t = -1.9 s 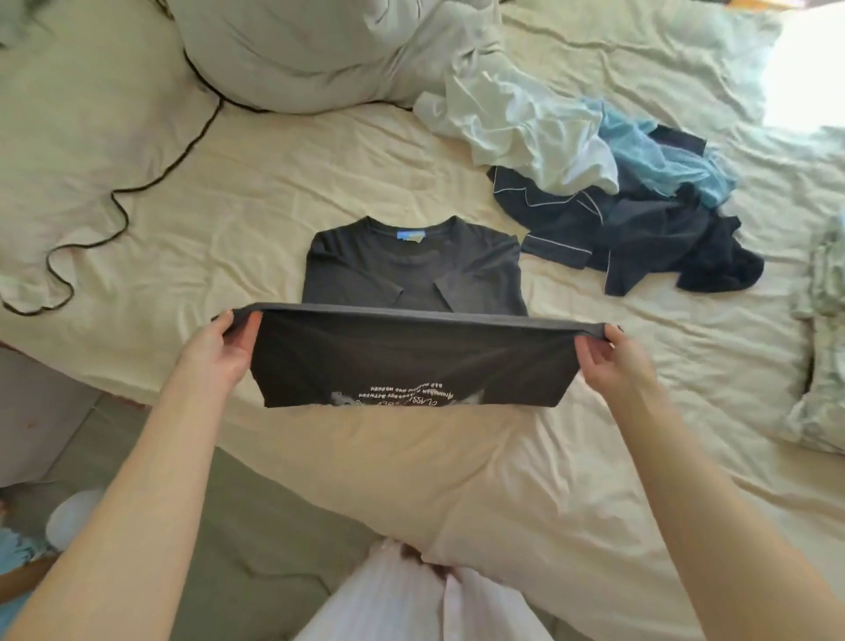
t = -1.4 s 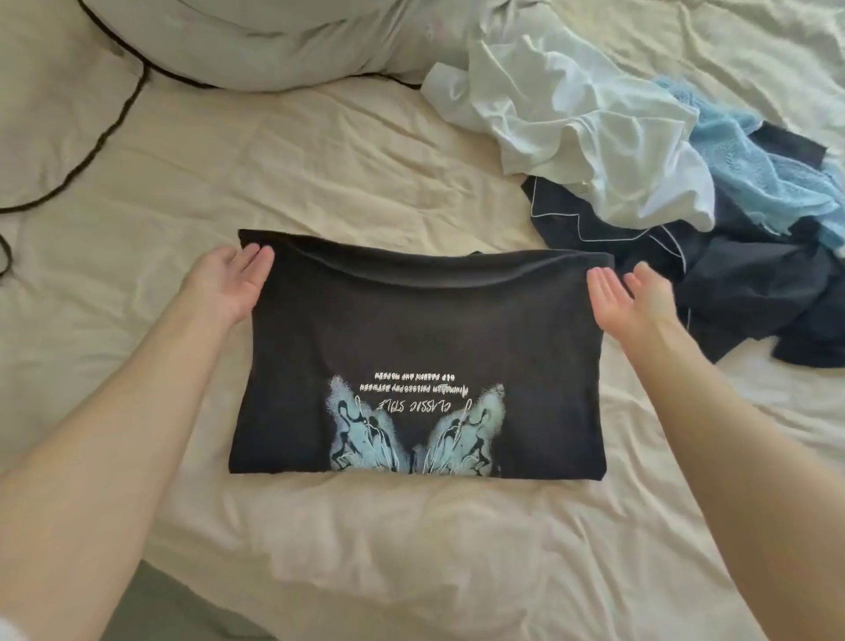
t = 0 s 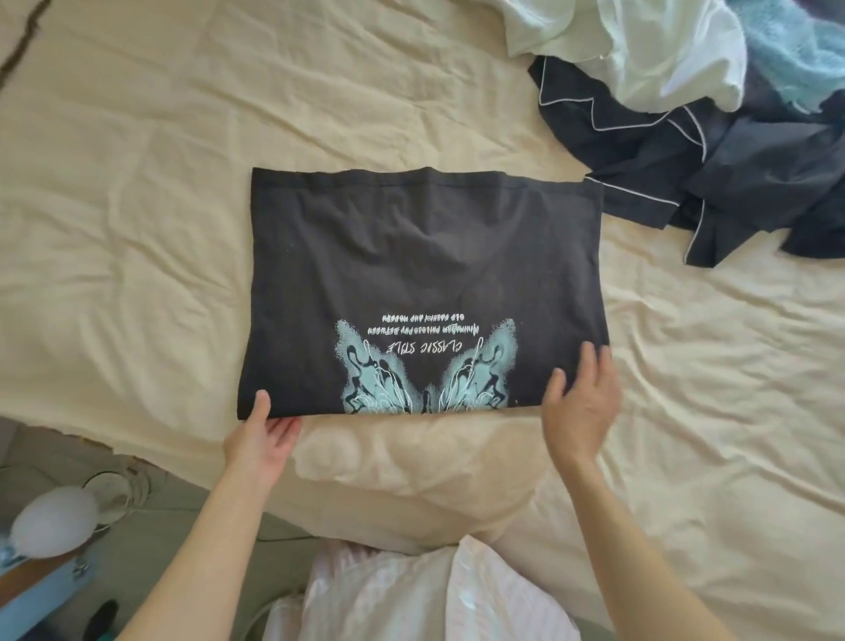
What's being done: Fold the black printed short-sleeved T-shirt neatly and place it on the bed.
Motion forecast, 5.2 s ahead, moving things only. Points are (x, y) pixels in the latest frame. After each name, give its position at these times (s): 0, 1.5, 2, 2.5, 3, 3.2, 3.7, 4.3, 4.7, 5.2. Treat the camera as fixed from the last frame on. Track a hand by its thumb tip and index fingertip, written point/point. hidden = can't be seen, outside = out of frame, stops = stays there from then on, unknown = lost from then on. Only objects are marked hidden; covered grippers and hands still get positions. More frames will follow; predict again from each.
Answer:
black T-shirt with blue butterfly print: (426, 293) (530, 297) (528, 298) (549, 378) (560, 369) (550, 355) (520, 343) (529, 350) (540, 386) (626, 576)
left hand: (266, 391)/(273, 398) (449, 420)/(461, 404) (438, 421)/(458, 382) (464, 489)/(485, 466) (480, 338)/(477, 318) (485, 300)/(469, 258) (503, 336)/(500, 299) (470, 353)/(440, 314) (475, 395)/(441, 355) (535, 565)/(516, 505)
right hand: (559, 375)/(588, 349) (618, 353)/(613, 360) (594, 364)/(600, 378) (629, 449)/(664, 477) (672, 340)/(656, 346) (625, 301)/(629, 278) (533, 333)/(533, 297) (580, 356)/(602, 322) (613, 390)/(618, 363) (730, 622)/(729, 568)

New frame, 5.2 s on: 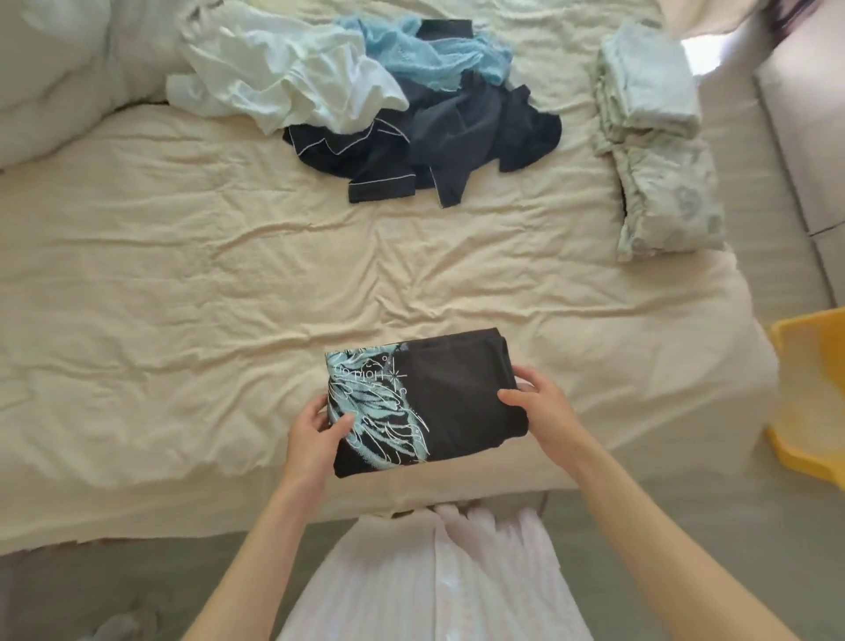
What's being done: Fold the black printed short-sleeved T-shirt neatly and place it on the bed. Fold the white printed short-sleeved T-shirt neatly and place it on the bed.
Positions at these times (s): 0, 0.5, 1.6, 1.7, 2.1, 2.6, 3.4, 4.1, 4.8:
black T-shirt with blue butterfly print: (425, 400) (596, 522) outside outside outside outside (688, 180) (674, 190) (674, 193)
left hand: (352, 416)/(336, 391) (515, 501)/(525, 475) outside outside outside outside (708, 231)/(692, 238) (703, 196)/(664, 201) outside
right hand: (500, 396)/(502, 369) (706, 587)/(691, 553) outside outside outside outside (699, 112)/(679, 118) (696, 172)/(658, 169) outside

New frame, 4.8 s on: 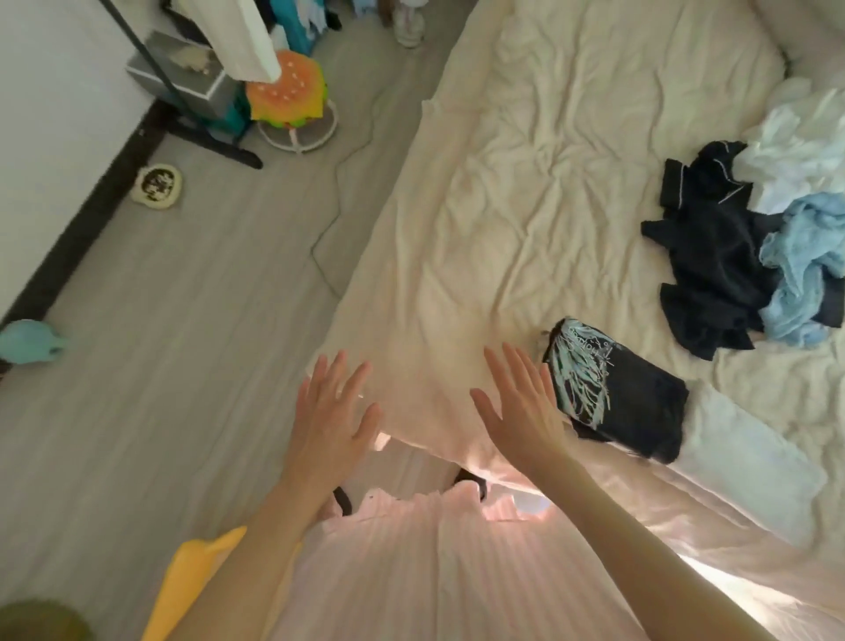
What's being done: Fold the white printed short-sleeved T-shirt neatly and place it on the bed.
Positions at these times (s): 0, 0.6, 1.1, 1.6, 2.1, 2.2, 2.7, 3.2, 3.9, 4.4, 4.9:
white T-shirt with pink lettering: (799, 148) (799, 148) (799, 148) (799, 148) (799, 148) (799, 148) (799, 148) (799, 148) (800, 40) outside outside
left hand: (374, 399)/(365, 357) (132, 305)/(136, 268) (161, 43)/(174, 17) outside outside outside (599, 55)/(624, 54) (612, 129)/(645, 123) (715, 45)/(759, 24) outside outside
right hand: (473, 387)/(487, 343) (232, 300)/(255, 259) (249, 81)/(281, 52) outside (466, 18)/(504, 26) (505, 26)/(542, 37) (656, 106)/(683, 117) (734, 152)/(770, 149) (794, 25)/(796, 25) outside outside

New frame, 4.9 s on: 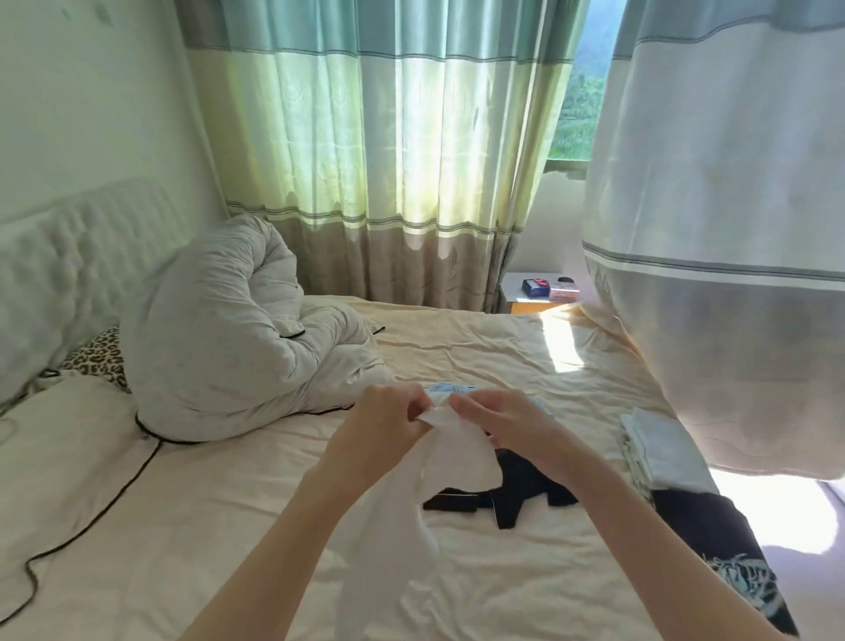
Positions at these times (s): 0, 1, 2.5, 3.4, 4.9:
white T-shirt with pink lettering: (403, 509) (411, 470) (413, 632) (407, 627) (393, 613)
left hand: (439, 408)/(431, 413) (322, 374)/(337, 372) (339, 512)/(333, 522) (318, 552)/(311, 553) (339, 598)/(336, 572)
right hand: (443, 400)/(445, 424) (519, 323)/(505, 325) (486, 512)/(492, 523) (370, 609)/(371, 577) (446, 587)/(449, 573)

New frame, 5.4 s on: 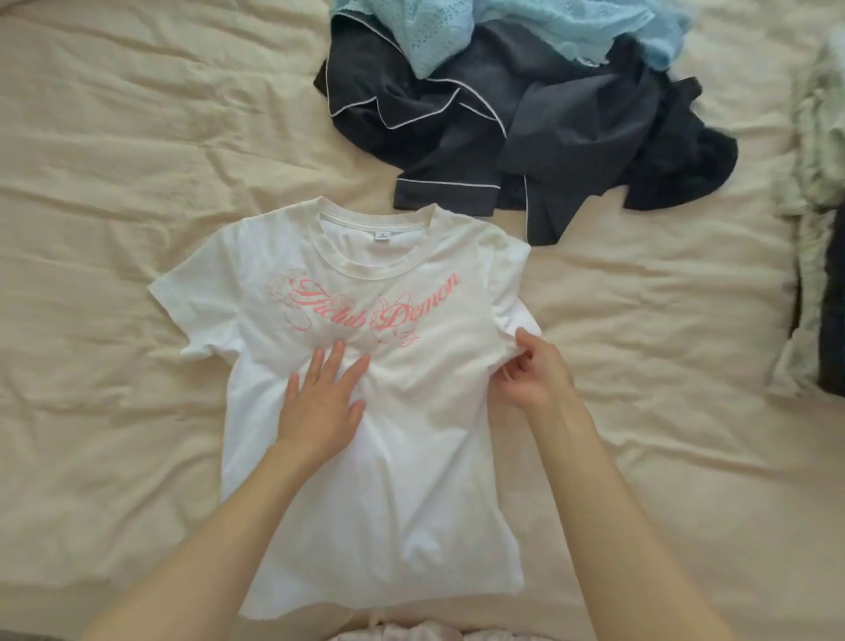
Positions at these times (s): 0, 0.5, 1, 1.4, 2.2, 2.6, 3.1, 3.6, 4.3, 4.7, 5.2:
white T-shirt with pink lettering: (370, 403) (382, 405) (407, 395) (406, 387) (402, 389) (396, 399) (387, 395) (382, 407) (359, 404) (327, 404) (351, 397)
left hand: (360, 395)/(364, 349) (458, 313)/(464, 292) (543, 281)/(524, 276) (578, 268)/(549, 261) (557, 278)/(560, 275) (381, 299)/(420, 302) (493, 250)/(489, 244) (418, 267)/(416, 235) (178, 280)/(182, 279) (274, 270)/(282, 269) (251, 334)/(253, 342)
right hand: (509, 331)/(506, 331) (535, 340)/(528, 329) (526, 360)/(536, 388) (539, 358)/(551, 356) (529, 354)/(530, 345) (477, 390)/(474, 383) (458, 381)/(466, 341) (452, 403)/(469, 357) (221, 361)/(206, 335) (256, 366)/(253, 359) (252, 282)/(258, 250)

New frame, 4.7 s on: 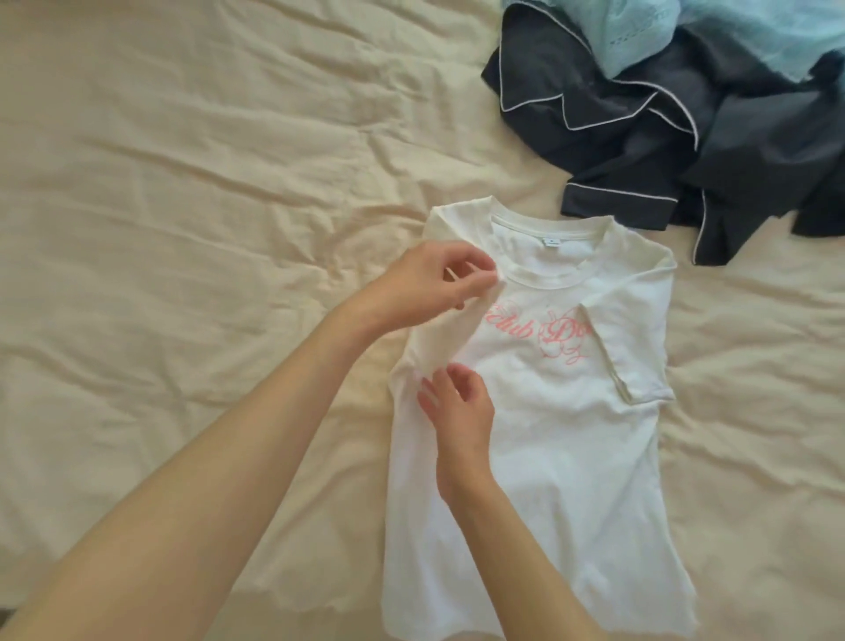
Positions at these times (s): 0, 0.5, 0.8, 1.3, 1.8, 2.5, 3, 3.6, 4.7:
white T-shirt with pink lettering: (539, 423) (528, 413) (525, 404) (525, 410) (544, 444) (549, 481) (557, 522) (599, 428) (565, 391)
left hand: (491, 274)/(492, 273) (412, 336)/(410, 345) (414, 359)/(405, 363) (411, 526)/(409, 519) (401, 611)/(402, 596) (362, 619)/(377, 602) outside (411, 342)/(430, 358) (423, 440)/(426, 440)
right hand: (433, 373)/(433, 365) (421, 282)/(423, 247) (446, 332)/(445, 290) (644, 551)/(659, 526) (707, 612)/(698, 623) outside outside (808, 393)/(784, 390) (631, 491)/(624, 458)

